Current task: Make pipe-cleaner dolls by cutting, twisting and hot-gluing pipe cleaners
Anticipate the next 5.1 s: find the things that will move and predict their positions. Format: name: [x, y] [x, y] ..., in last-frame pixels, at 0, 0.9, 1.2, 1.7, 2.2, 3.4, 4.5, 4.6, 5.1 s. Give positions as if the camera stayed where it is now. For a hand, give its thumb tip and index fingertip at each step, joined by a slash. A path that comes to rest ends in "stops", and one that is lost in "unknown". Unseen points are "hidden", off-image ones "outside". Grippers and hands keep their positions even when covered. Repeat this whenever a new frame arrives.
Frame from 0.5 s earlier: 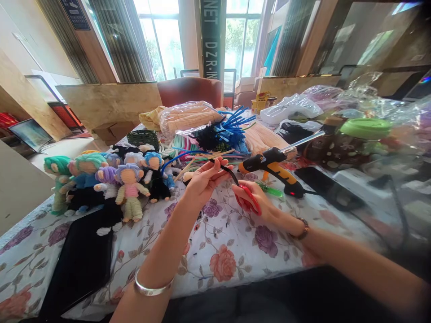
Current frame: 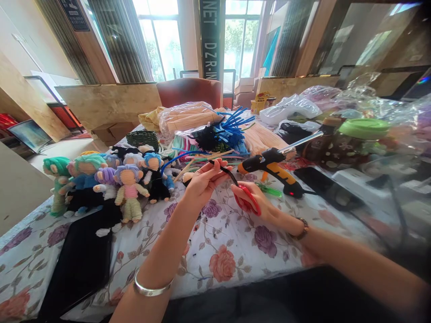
red-handled scissors: [241, 189] [240, 189] [241, 189] [241, 189] [240, 188] [245, 180] [248, 177] [248, 177] [244, 180]
short black pipe cleaner: [216, 164] [214, 162] [215, 162] [216, 162] [216, 163] [226, 172] [233, 171] [234, 171] [220, 166]
left hand: [221, 162]/[221, 163] [220, 159]/[218, 159] [220, 159]/[220, 160] [222, 159]/[221, 161] [221, 160]/[221, 162] [237, 174]/[228, 175] [240, 185]/[239, 176] [239, 181]/[240, 175] [228, 164]/[225, 166]
right hand: [230, 188]/[243, 201] [230, 186]/[241, 196] [230, 186]/[242, 197] [230, 187]/[242, 198] [230, 188]/[241, 197] [232, 185]/[239, 181] [236, 180]/[242, 180] [235, 179]/[242, 180] [235, 180]/[240, 184]

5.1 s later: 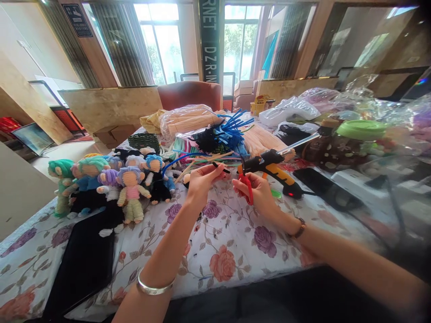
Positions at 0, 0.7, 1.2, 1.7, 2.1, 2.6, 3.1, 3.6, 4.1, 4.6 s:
red-handled scissors: [244, 181] [240, 188] [241, 187] [241, 189] [242, 189] [242, 190] [244, 186] [242, 189] stops
right hand: [234, 181]/[240, 185] [229, 188]/[238, 196] [230, 188]/[240, 195] [230, 189]/[241, 195] [230, 189]/[243, 196] [230, 190]/[244, 196] [232, 184]/[243, 193] [231, 187]/[241, 194] stops

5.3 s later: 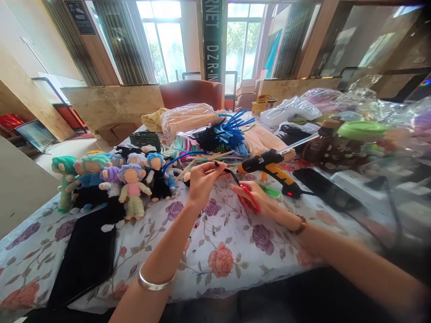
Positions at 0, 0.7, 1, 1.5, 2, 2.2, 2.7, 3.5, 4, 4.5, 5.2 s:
red-handled scissors: [243, 189] [243, 189] [242, 188] [243, 182] [248, 179] [250, 178] [251, 178] [240, 188] stops
short black pipe cleaner: [220, 166] [220, 166] [219, 164] [218, 165] [228, 173] [231, 173] [230, 171] [223, 160] stops
left hand: [230, 164]/[225, 167] [229, 163]/[225, 166] [228, 161]/[225, 165] [225, 160]/[223, 167] [235, 168]/[233, 175] [235, 170]/[234, 174] [235, 170]/[233, 174] [227, 162]/[226, 163] stops
right hand: [230, 187]/[243, 197] [230, 187]/[242, 197] [230, 186]/[243, 195] [233, 180]/[239, 187] [234, 184]/[241, 178] [236, 181]/[244, 178] [237, 179]/[244, 179] [230, 185]/[238, 199] [229, 185]/[239, 196] [228, 185]/[241, 196] [229, 182]/[240, 195]

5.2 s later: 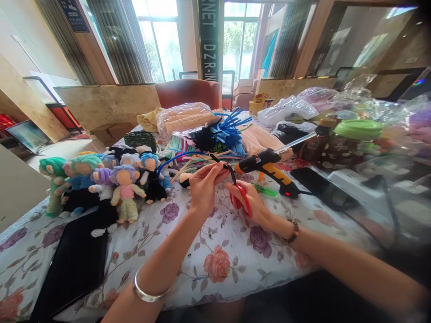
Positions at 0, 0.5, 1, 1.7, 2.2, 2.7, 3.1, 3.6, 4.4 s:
red-handled scissors: [237, 189] [236, 190] [234, 190] [226, 185] [225, 183] [224, 180] [223, 181] [226, 181] [226, 184]
short black pipe cleaner: [218, 161] [216, 160] [215, 159] [206, 156] [207, 156] [204, 155] [204, 155] [206, 156] [209, 161]
left hand: [225, 163]/[222, 164] [223, 162]/[220, 164] [222, 161]/[219, 163] [213, 159]/[211, 161] [213, 158]/[210, 159] [211, 158]/[209, 160] [210, 158]/[208, 159] [212, 159]/[208, 159] [208, 159]/[205, 161]
right hand: [226, 183]/[237, 196] [224, 184]/[235, 198] [223, 184]/[233, 198] [214, 180]/[227, 193] [213, 178]/[225, 192] [213, 176]/[225, 192] [212, 177]/[223, 191] [212, 179]/[225, 190] [217, 176]/[224, 194]

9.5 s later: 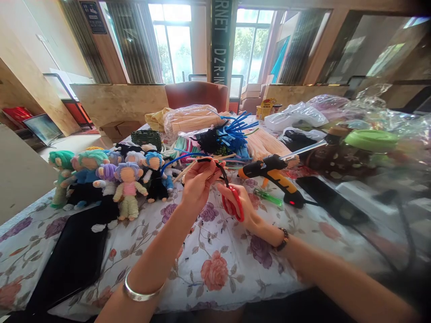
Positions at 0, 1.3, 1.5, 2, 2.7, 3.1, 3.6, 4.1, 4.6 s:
left hand: [218, 162]/[213, 162] [213, 161]/[212, 159] [214, 161]/[214, 159] [217, 162]/[212, 159] [221, 165]/[214, 161] [221, 162]/[216, 160] [221, 159]/[221, 163] stops
right hand: [216, 184]/[228, 201] [216, 184]/[228, 200] [216, 185]/[226, 200] [223, 178]/[228, 202] [220, 180]/[228, 201] [220, 181]/[229, 199] [217, 183]/[233, 193] [219, 181]/[227, 195] [220, 180]/[227, 195]

